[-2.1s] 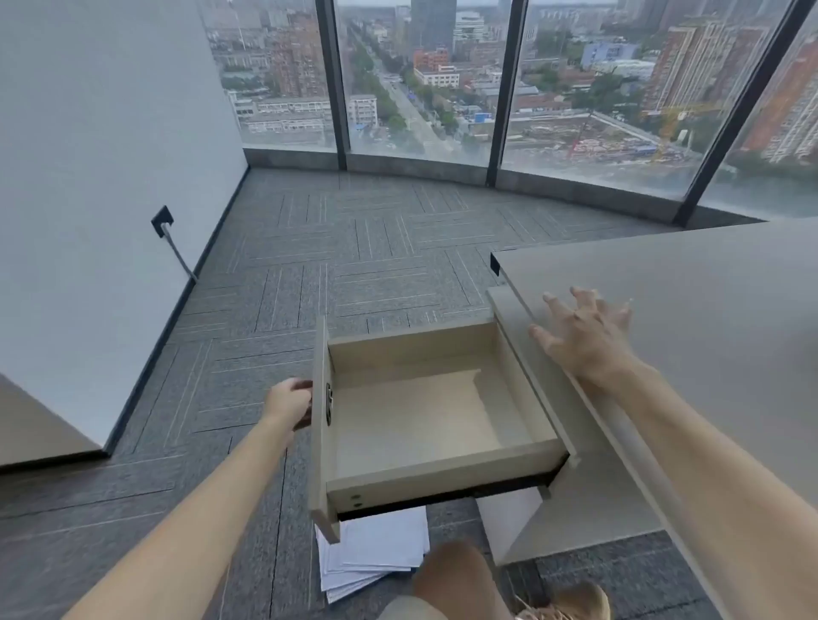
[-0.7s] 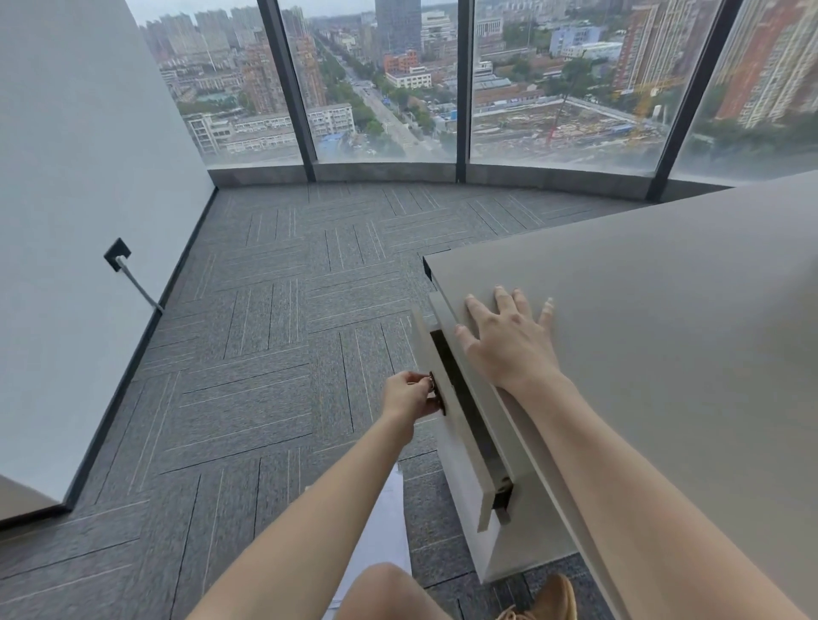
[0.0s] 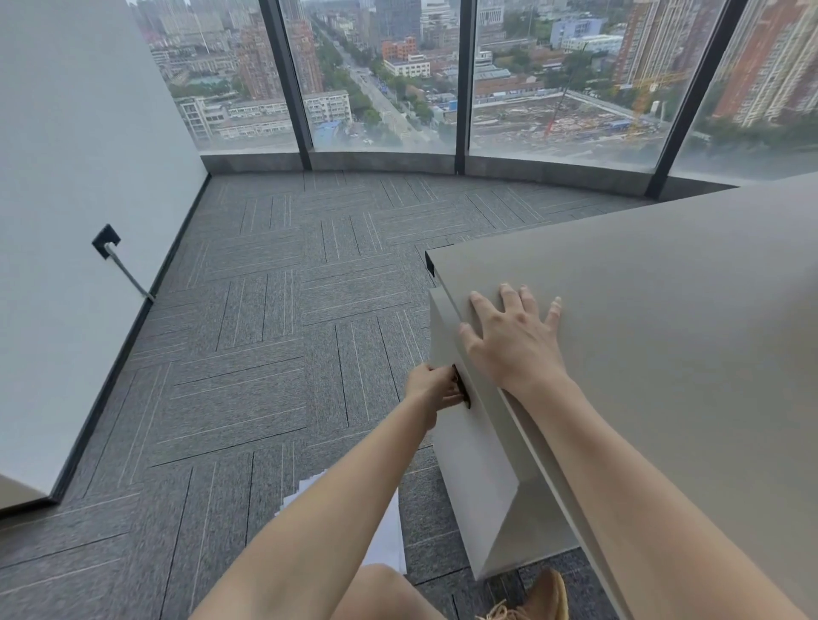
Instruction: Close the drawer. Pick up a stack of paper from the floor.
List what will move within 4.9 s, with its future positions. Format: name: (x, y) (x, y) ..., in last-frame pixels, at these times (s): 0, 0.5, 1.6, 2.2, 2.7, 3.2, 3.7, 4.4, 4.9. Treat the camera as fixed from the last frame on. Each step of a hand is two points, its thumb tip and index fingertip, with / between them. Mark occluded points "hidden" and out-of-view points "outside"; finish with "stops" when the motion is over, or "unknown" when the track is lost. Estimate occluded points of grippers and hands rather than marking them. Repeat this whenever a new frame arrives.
stack of white printed paper: (377, 531) (377, 531) (377, 531) (377, 531) (377, 531) (377, 531) (355, 546) (353, 544) (360, 539)
left hand: (457, 375)/(457, 376) (453, 381)/(457, 389) (221, 408)/(223, 406) (200, 482)/(198, 479) (269, 491)/(267, 490) (289, 529)/(283, 528) (292, 547)/(283, 545) (309, 540)/(296, 543) (318, 538)/(310, 523)
right hand: (465, 322)/(474, 291) (465, 323)/(475, 291) (252, 417)/(287, 379) (259, 447)/(284, 417) (321, 451)/(333, 444) (358, 499)/(367, 490) (365, 525)/(384, 506) (369, 524)/(383, 515) (372, 527)/(385, 511)

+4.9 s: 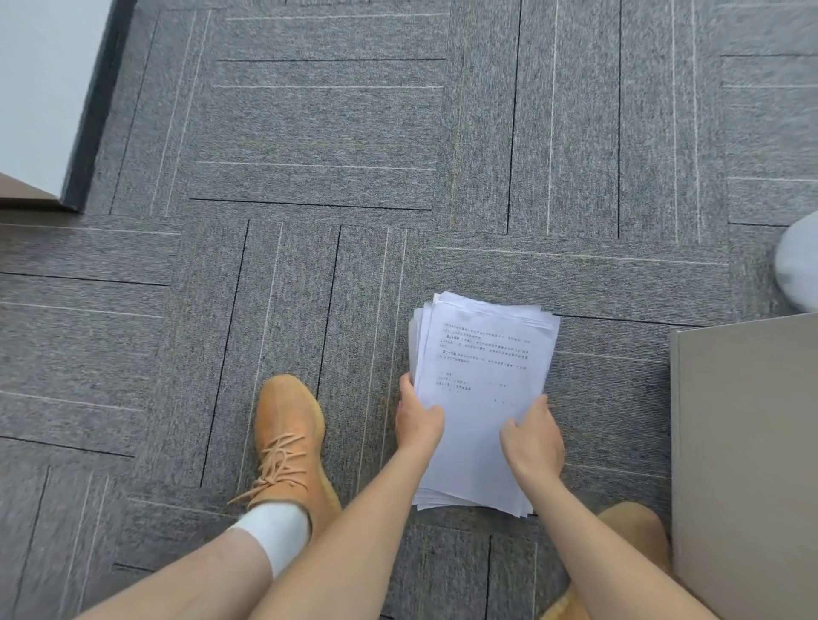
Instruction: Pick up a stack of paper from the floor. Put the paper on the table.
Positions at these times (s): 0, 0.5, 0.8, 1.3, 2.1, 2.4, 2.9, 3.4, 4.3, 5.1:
stack of white printed paper: (481, 403) (475, 401) (472, 358) hidden hidden hidden hidden hidden hidden hidden
left hand: (432, 412)/(419, 376) (430, 400)/(426, 378) (397, 365)/(401, 337) unknown
right hand: (521, 425)/(543, 402) (524, 412)/(530, 406) (535, 370)/(532, 357) unknown

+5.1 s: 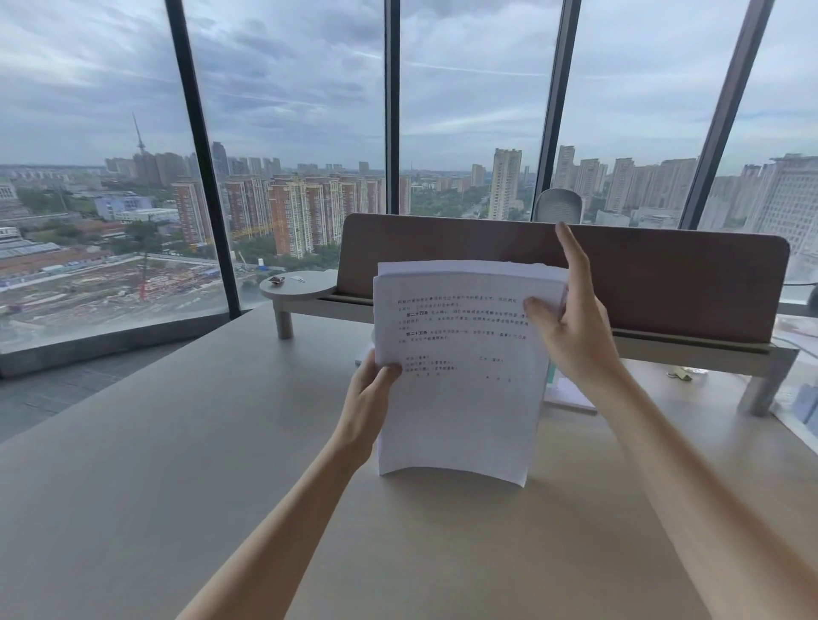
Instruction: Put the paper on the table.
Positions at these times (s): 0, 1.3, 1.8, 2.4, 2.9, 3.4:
stack of white printed paper: (464, 368) (456, 368) (444, 366) (395, 370) (283, 407) (250, 391)
left hand: (398, 371)/(409, 352) (394, 411)/(399, 368) (382, 428)/(384, 395) (338, 426)/(340, 430) (212, 441)/(219, 428) (181, 398)/(197, 396)
right hand: (534, 303)/(550, 227) (493, 413)/(501, 382) (484, 423)/(487, 393) (445, 424)/(448, 391) (338, 433)/(325, 423) (299, 399)/(288, 405)

